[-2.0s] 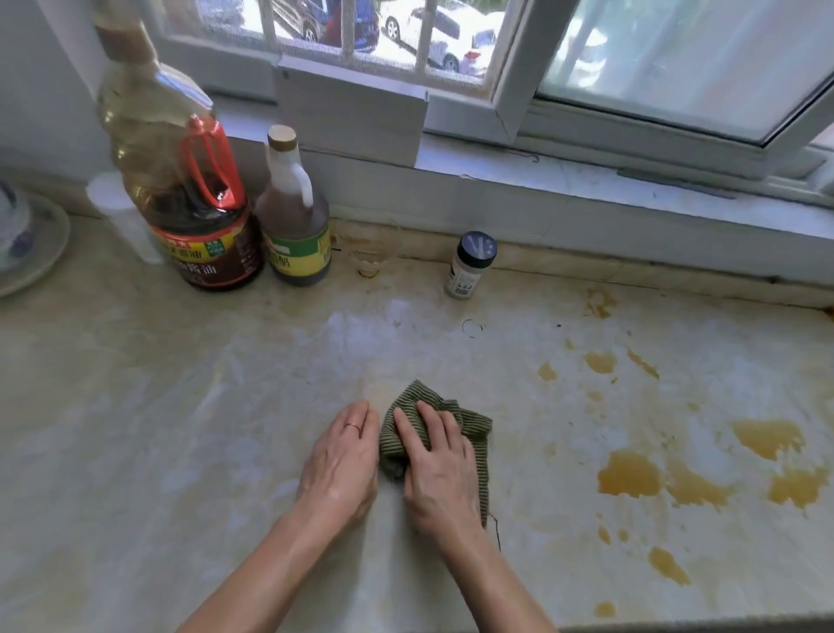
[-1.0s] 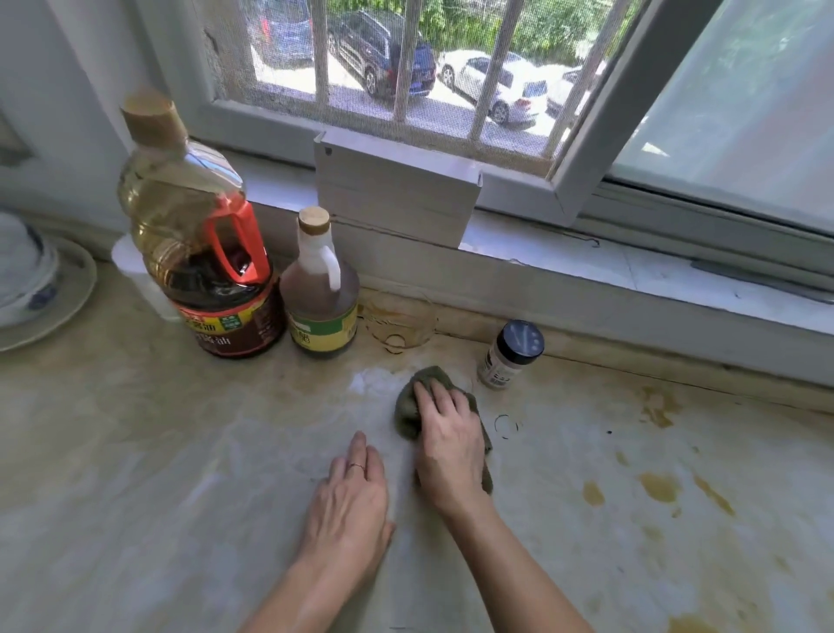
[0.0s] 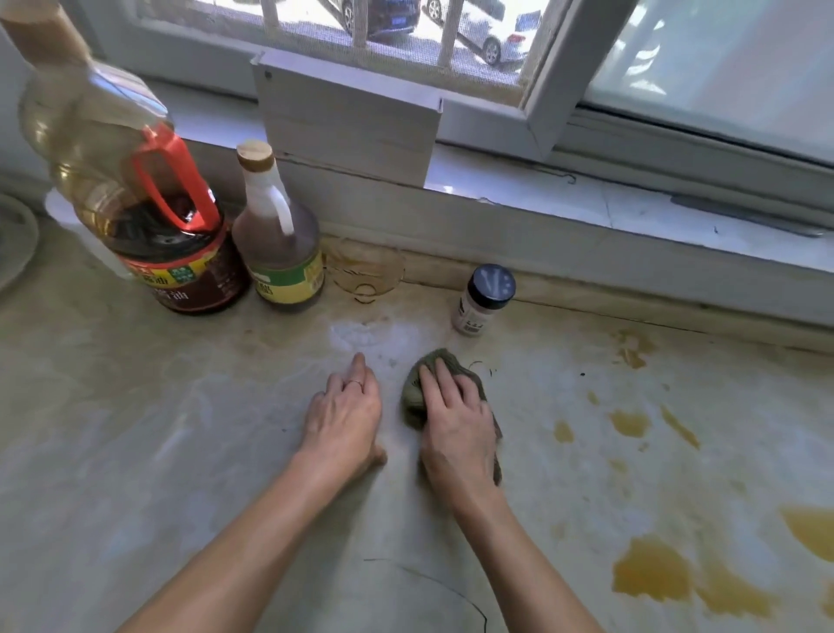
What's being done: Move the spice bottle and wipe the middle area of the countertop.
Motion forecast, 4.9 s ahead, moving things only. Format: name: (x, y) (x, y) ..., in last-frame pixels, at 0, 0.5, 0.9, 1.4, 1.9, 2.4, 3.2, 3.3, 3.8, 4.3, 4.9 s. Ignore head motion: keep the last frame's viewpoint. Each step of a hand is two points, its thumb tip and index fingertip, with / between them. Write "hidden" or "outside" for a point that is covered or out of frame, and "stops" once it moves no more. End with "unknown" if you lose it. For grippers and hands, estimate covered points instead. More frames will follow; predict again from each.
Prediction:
green cleaning cloth: (446, 394) (500, 362) (456, 353) (522, 347) (481, 328) (530, 402) (519, 413) (511, 440) (440, 407) (431, 390) (488, 415)
small spice bottle with black cap: (482, 299) (482, 299) (440, 279) (432, 277) stops
right hand: (432, 418)/(426, 381) (488, 367)/(491, 324) (438, 353)/(441, 312) (514, 360)/(520, 315) (471, 341)/(454, 300) (499, 411)/(500, 359) (498, 424)/(494, 377) (493, 462)/(483, 409) (390, 434)/(397, 381) (373, 414)/(384, 360) (465, 422)/(462, 365)

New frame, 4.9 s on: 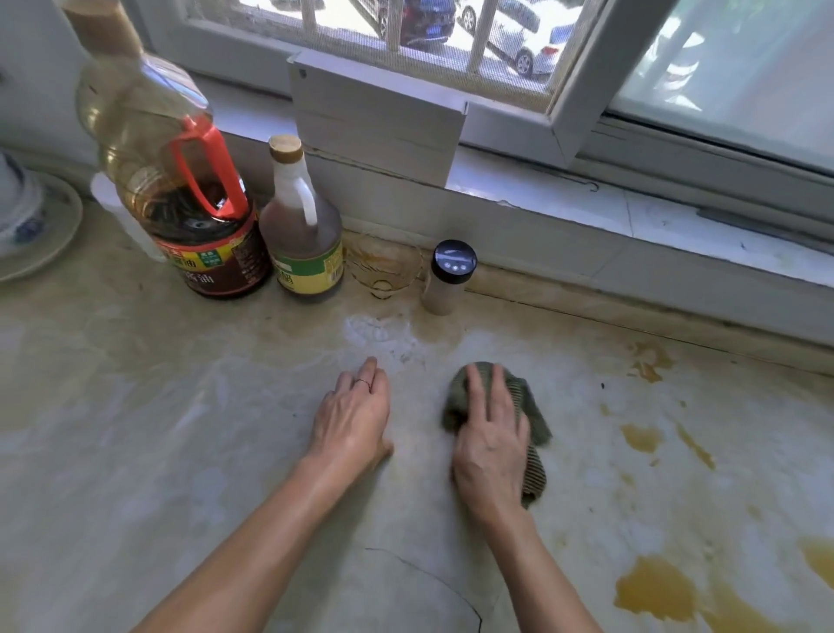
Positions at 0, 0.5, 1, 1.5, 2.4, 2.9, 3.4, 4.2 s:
green cleaning cloth: (495, 418) (377, 409) (507, 370) (554, 353) (550, 443) (552, 474) (551, 513) (559, 518)
left hand: (391, 436)/(380, 363) (332, 398)/(337, 349) (460, 437)/(458, 373) (473, 431)/(470, 352) (477, 439)/(474, 354) (491, 458)/(491, 387) (483, 486)/(494, 411) (484, 504)/(495, 425)
right hand: (471, 423)/(472, 366) (314, 436)/(320, 371) (470, 363)/(477, 322) (519, 342)/(527, 309) (514, 442)/(522, 399) (516, 474)/(527, 425) (513, 508)/(526, 456) (517, 504)/(538, 455)

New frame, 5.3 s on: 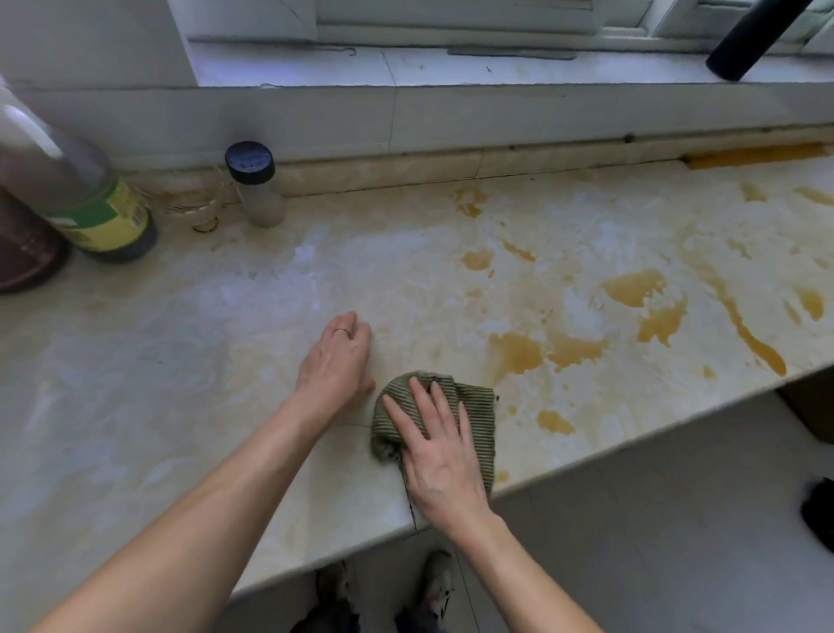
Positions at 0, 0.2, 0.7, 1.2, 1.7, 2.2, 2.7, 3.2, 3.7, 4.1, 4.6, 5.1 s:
green cleaning cloth: (438, 426) (464, 401) (489, 403) (531, 418) (538, 416) (527, 415) (534, 402) (517, 385) (513, 358) (517, 312) (473, 364) (463, 417)
left hand: (375, 373)/(363, 316) (391, 389)/(376, 331) (405, 429)/(388, 368) (419, 430)/(403, 368) (508, 437)/(500, 386) (516, 416)/(509, 404) (512, 368)/(529, 372) (371, 374)/(383, 351) (380, 361)/(374, 324) (370, 310)/(381, 293) (412, 416)/(433, 382) (391, 404)/(397, 370)
right hand: (406, 445)/(390, 394) (436, 422)/(416, 377) (461, 426)/(437, 388) (503, 444)/(479, 397) (562, 450)/(548, 416) (544, 399)/(536, 391) (530, 370)/(523, 369) (611, 320)/(604, 305) (613, 328)/(595, 296) (641, 269)/(639, 263) (505, 407)/(482, 408) (426, 448)/(414, 397)

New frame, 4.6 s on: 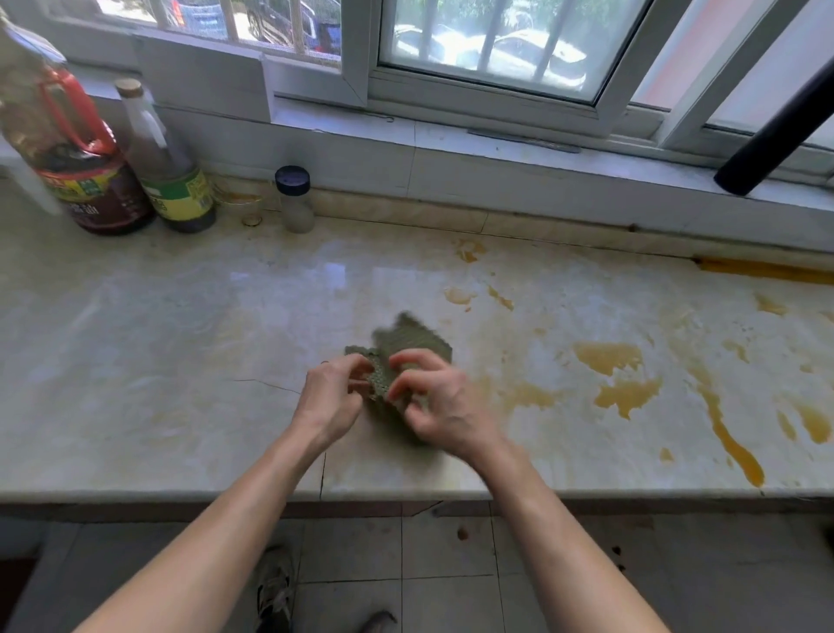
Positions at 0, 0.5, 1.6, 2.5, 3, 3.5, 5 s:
green cleaning cloth: (404, 359) (394, 413) (392, 446) (500, 438) (497, 437) (506, 432) (493, 373)
left hand: (345, 392)/(372, 370) (334, 381)/(349, 357) (359, 392)/(379, 363) (359, 394)/(377, 360) (361, 393)/(380, 354) (360, 397)/(379, 351) (370, 356)/(368, 324)
right hand: (417, 398)/(395, 391) (352, 429)/(357, 384) (371, 463)/(356, 443) (480, 453)/(464, 424) (488, 443)/(473, 417) (494, 452)/(479, 410) (465, 374)/(473, 344)

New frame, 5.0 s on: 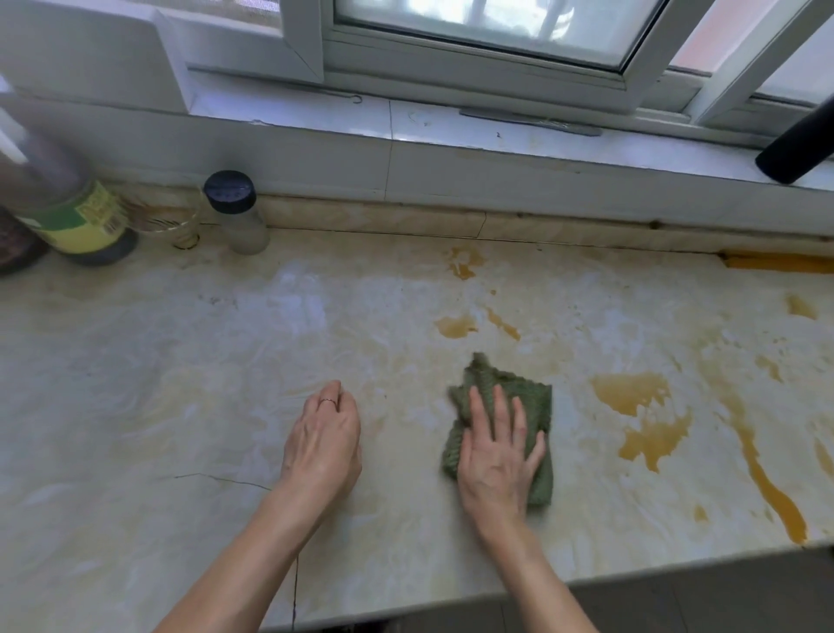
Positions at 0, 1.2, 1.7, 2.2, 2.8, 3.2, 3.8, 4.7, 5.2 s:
green cleaning cloth: (500, 431) (472, 345) (452, 296) (352, 263) (452, 288) (543, 294) (515, 339) (271, 303) (237, 286)
left hand: (348, 427)/(344, 381) (412, 377)/(368, 309) (401, 362)/(360, 294) (403, 369)/(361, 294) (425, 355)/(388, 273) (422, 353)/(387, 276) (423, 356)/(385, 279) (254, 368)/(193, 304) (222, 371)/(171, 300)
right hand: (467, 434)/(475, 391) (447, 361)/(438, 330) (439, 303)/(429, 272) (336, 274)/(322, 246) (424, 295)/(416, 268) (520, 290)/(528, 263) (495, 350)/(484, 317) (243, 320)/(231, 286) (208, 292)/(208, 256)

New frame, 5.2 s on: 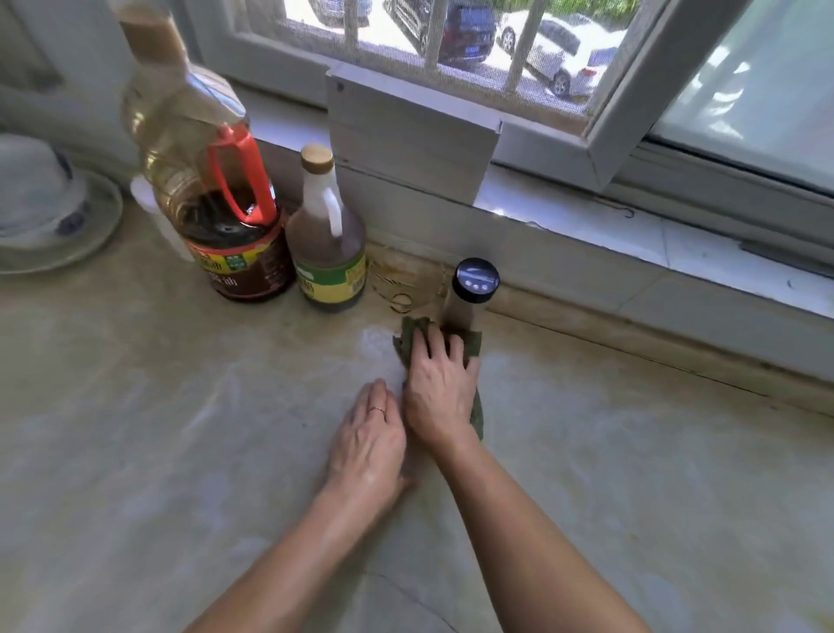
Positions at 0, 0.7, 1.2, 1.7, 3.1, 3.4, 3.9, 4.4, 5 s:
green cleaning cloth: (440, 365) (425, 370) (343, 363) (341, 368) (318, 340) (384, 463) (368, 473) (350, 450) (364, 465)
left hand: (418, 460)/(390, 371) (407, 456)/(388, 365) (321, 415)/(295, 349) (297, 431)/(248, 356) (295, 437)/(246, 358) (301, 438)/(248, 355) (292, 446)/(247, 359) (289, 450)/(249, 362) (293, 456)/(247, 363)
right hand: (413, 365)/(421, 326) (391, 380)/(399, 341) (315, 366)/(305, 329) (314, 373)/(312, 330) (282, 341)/(289, 310) (356, 490)/(340, 439) (338, 495)/(323, 449) (318, 460)/(311, 435) (334, 484)/(321, 445)

